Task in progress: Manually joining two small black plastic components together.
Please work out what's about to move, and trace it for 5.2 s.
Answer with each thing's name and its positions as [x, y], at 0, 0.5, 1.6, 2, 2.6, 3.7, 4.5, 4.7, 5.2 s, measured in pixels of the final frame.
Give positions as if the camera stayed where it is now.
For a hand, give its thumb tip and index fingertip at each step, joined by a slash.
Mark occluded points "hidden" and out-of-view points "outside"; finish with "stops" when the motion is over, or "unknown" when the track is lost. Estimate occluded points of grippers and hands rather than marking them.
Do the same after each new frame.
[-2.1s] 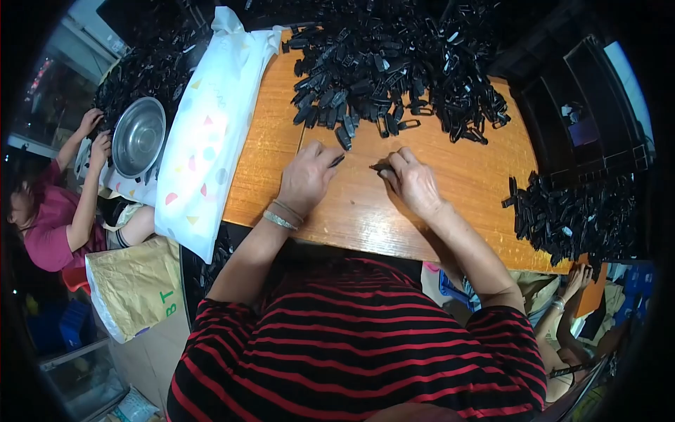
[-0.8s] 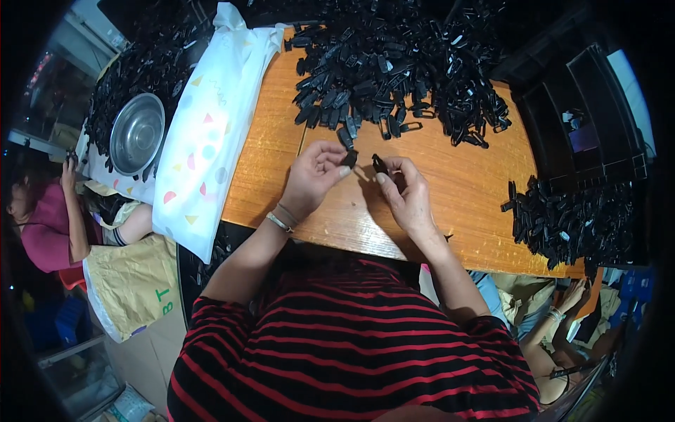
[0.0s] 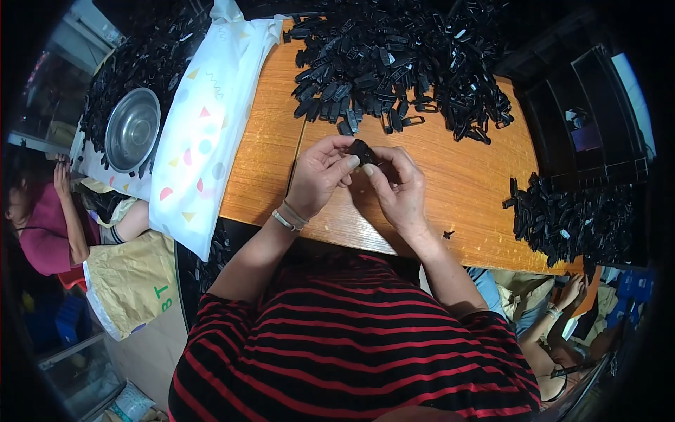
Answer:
black plastic buckle body: [351, 119] [351, 119] [343, 130] [340, 137] [354, 141] hidden hidden hidden hidden
black plastic loop frame: [412, 120] [412, 120] [408, 128] [403, 163] [373, 143] hidden hidden hidden hidden
black plastic buckle body: [345, 129] [345, 129] [345, 129] [345, 129] [345, 129] [345, 129] [365, 129] [366, 132] [362, 140]
black plastic loop frame: [386, 122] [386, 122] [386, 122] [386, 122] [386, 122] [386, 122] [404, 121] [376, 140] [373, 145]
left hand: [355, 161]/[356, 144] [355, 167]/[359, 151] [351, 133]/[337, 123] [340, 141]/[337, 129] [353, 143]/[359, 133] [356, 150]/[361, 165] [362, 133]/[363, 125] [365, 139]/[368, 128] [359, 143]/[363, 130]
right hand: [367, 168]/[370, 155] [363, 172]/[367, 158] [414, 133]/[408, 122] [407, 170]/[407, 156] [373, 152]/[380, 141] [347, 179]/[359, 165] [392, 125]/[401, 114] [376, 149]/[384, 135] [370, 153]/[374, 142]

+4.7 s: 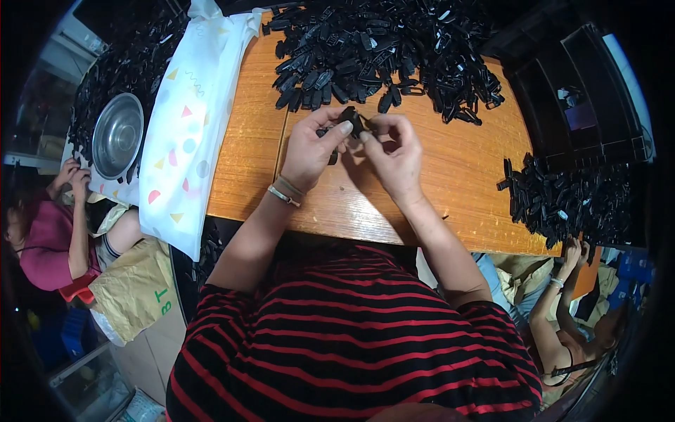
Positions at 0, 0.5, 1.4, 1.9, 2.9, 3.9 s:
black plastic buckle body: hidden hidden hidden [294, 100] [296, 117] [344, 138]
black plastic loop frame: hidden hidden hidden hidden [374, 174] [354, 144]
left hand: [350, 127]/[352, 115] [344, 131]/[347, 117] [291, 175]/[305, 187] [224, 260]/[216, 257] [293, 122]/[288, 112] [341, 148]/[342, 133]
right hand: [361, 136]/[370, 121] [356, 141]/[360, 129] [306, 209]/[305, 182] [414, 93]/[408, 75] [374, 164]/[377, 149] [356, 152]/[359, 138]

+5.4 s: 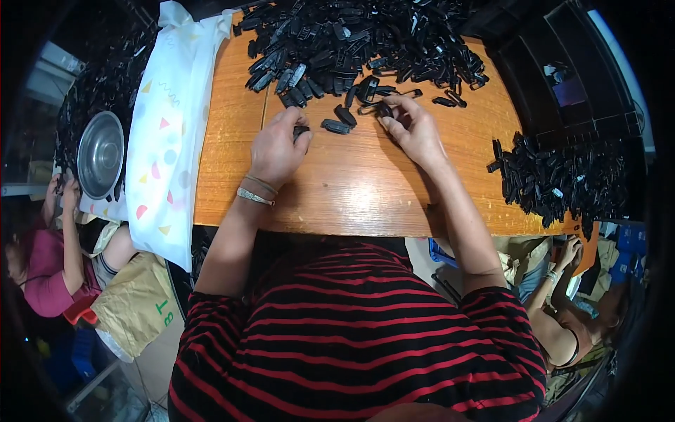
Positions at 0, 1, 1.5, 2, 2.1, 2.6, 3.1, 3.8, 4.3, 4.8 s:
black plastic buckle body: [301, 131] [302, 140] [312, 140] hidden hidden hidden hidden hidden hidden hidden
black plastic loop frame: [384, 111] [355, 144] [335, 143] hidden hidden hidden hidden hidden hidden hidden
black plastic buckle body: [335, 127] [335, 127] [335, 127] [335, 127] [335, 127] [338, 128] [316, 130] [315, 120] [322, 124] [323, 128]
black plastic loop frame: [368, 109] [368, 109] [368, 109] [368, 109] [368, 109] [367, 113] [343, 120] [335, 125] [335, 129] [335, 136]
left hand: [309, 130]/[301, 122] [309, 146]/[304, 135] [321, 146]/[325, 133] [323, 148]/[332, 160] [325, 150]/[332, 164] [335, 134]/[331, 120] [337, 135]/[337, 125] [322, 126]/[324, 112] [323, 131]/[325, 118] [326, 137]/[330, 120]
right hand: [386, 119]/[384, 99] [358, 152]/[361, 137] [336, 150]/[340, 137] [315, 177]/[328, 148] [315, 179]/[327, 154] [375, 119]/[373, 105] [350, 129]/[357, 117] [341, 135]/[343, 125] [340, 137]/[343, 125] [336, 144]/[341, 130]

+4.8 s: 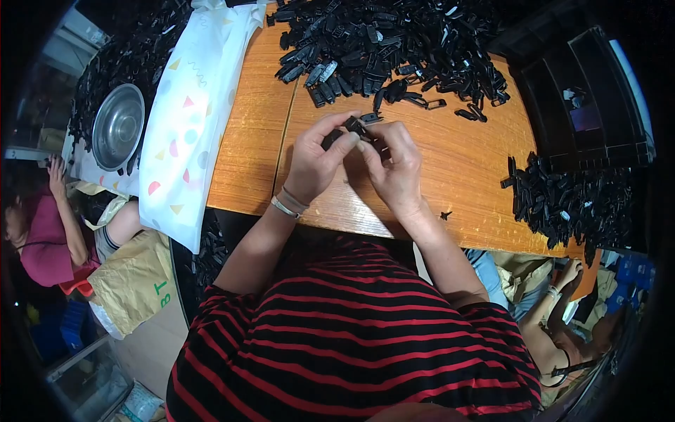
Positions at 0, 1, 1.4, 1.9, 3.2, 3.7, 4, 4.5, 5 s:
black plastic buckle body: [370, 118] [370, 118] [370, 118] [372, 122] [363, 115] [364, 144] [373, 144] [391, 146] hidden
black plastic loop frame: [436, 103] [436, 103] [437, 105] [428, 113] [376, 124] [384, 132] [389, 137] [398, 147] hidden
left hand: [353, 134]/[358, 118] [221, 231]/[219, 230] [288, 190]/[286, 183] [364, 127]/[364, 115] [359, 124]/[362, 107] [359, 138]/[367, 136] [366, 138]/[372, 146] [393, 154]/[396, 140] [319, 114]/[322, 111]
right hand: [362, 142]/[368, 129] [379, 147]/[381, 130] [442, 108]/[443, 97] [428, 123]/[435, 118] [373, 132]/[376, 117] [356, 154]/[370, 128] [352, 160]/[360, 136] [376, 153]/[379, 127] [404, 128]/[407, 120]

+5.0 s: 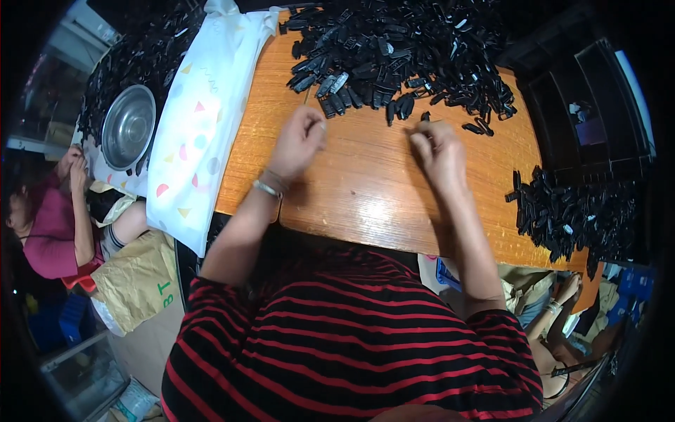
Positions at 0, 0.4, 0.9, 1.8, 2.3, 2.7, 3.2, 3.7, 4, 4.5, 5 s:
black plastic buckle body: [328, 109] [324, 113] [345, 130] [356, 139] [363, 144] [362, 149] [355, 149] [361, 142] [363, 144] [362, 144] [362, 159]
black plastic loop frame: [425, 119] [405, 132] [399, 146] [398, 143] [375, 146] [374, 157] [367, 155] [381, 143] [376, 147] [373, 152] [367, 162]
left hand: [328, 124]/[331, 121] [322, 116]/[322, 105] [347, 135]/[340, 127] [367, 152]/[364, 155] [376, 161]/[372, 154] [367, 148]/[369, 156] [357, 147]/[356, 149] [357, 148]/[364, 130] [358, 150]/[363, 135] [356, 152]/[360, 137] [363, 166]/[368, 153]
right hand: [411, 140]/[414, 132] [400, 149]/[413, 135] [414, 159]/[411, 139] [414, 144]/[407, 135] [381, 146]/[375, 140] [372, 146]/[375, 127] [368, 162]/[368, 156] [378, 155]/[383, 144] [375, 158]/[379, 145] [372, 160]/[377, 149] [363, 174]/[377, 150]

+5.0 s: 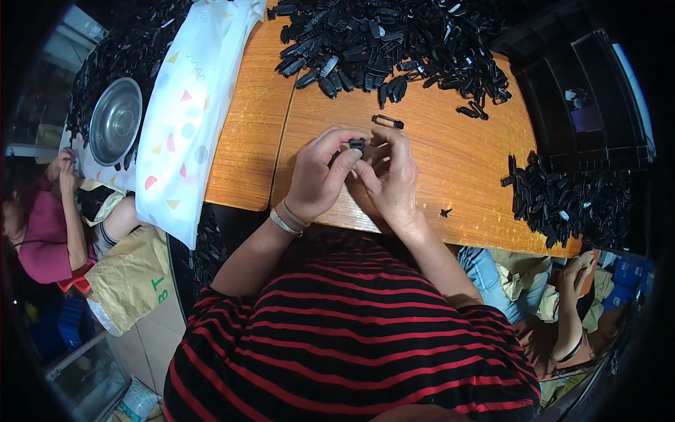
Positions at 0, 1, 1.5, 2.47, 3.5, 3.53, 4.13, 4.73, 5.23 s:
black plastic loop frame: [387, 121] [375, 126] [373, 144] [356, 129] [365, 141] [365, 142] hidden hidden hidden
black plastic buckle body: [307, 79] [307, 79] [313, 86] [344, 119] [362, 139] [362, 139] hidden hidden hidden
black plastic buckle body: [328, 88] [328, 88] [328, 88] [328, 88] [328, 88] [328, 88] [337, 101] [322, 107] [335, 118]
black plastic loop frame: hidden hidden hidden hidden hidden hidden hidden [379, 113] [364, 113]
left hand: [356, 151]/[361, 137] [276, 120]/[271, 110] [312, 90]/[307, 79] [344, 128]/[348, 113] [363, 144]/[367, 133] [363, 145]/[368, 134] [323, 101]/[330, 92] [320, 113]/[322, 101] [343, 125]/[341, 112]
right hand: [357, 159]/[370, 134] [385, 134]/[384, 123] [380, 147]/[383, 140] [352, 134]/[360, 121] [348, 148]/[352, 118] [348, 148]/[352, 118] [410, 91]/[410, 76] [389, 116]/[392, 106] [374, 120]/[371, 95]

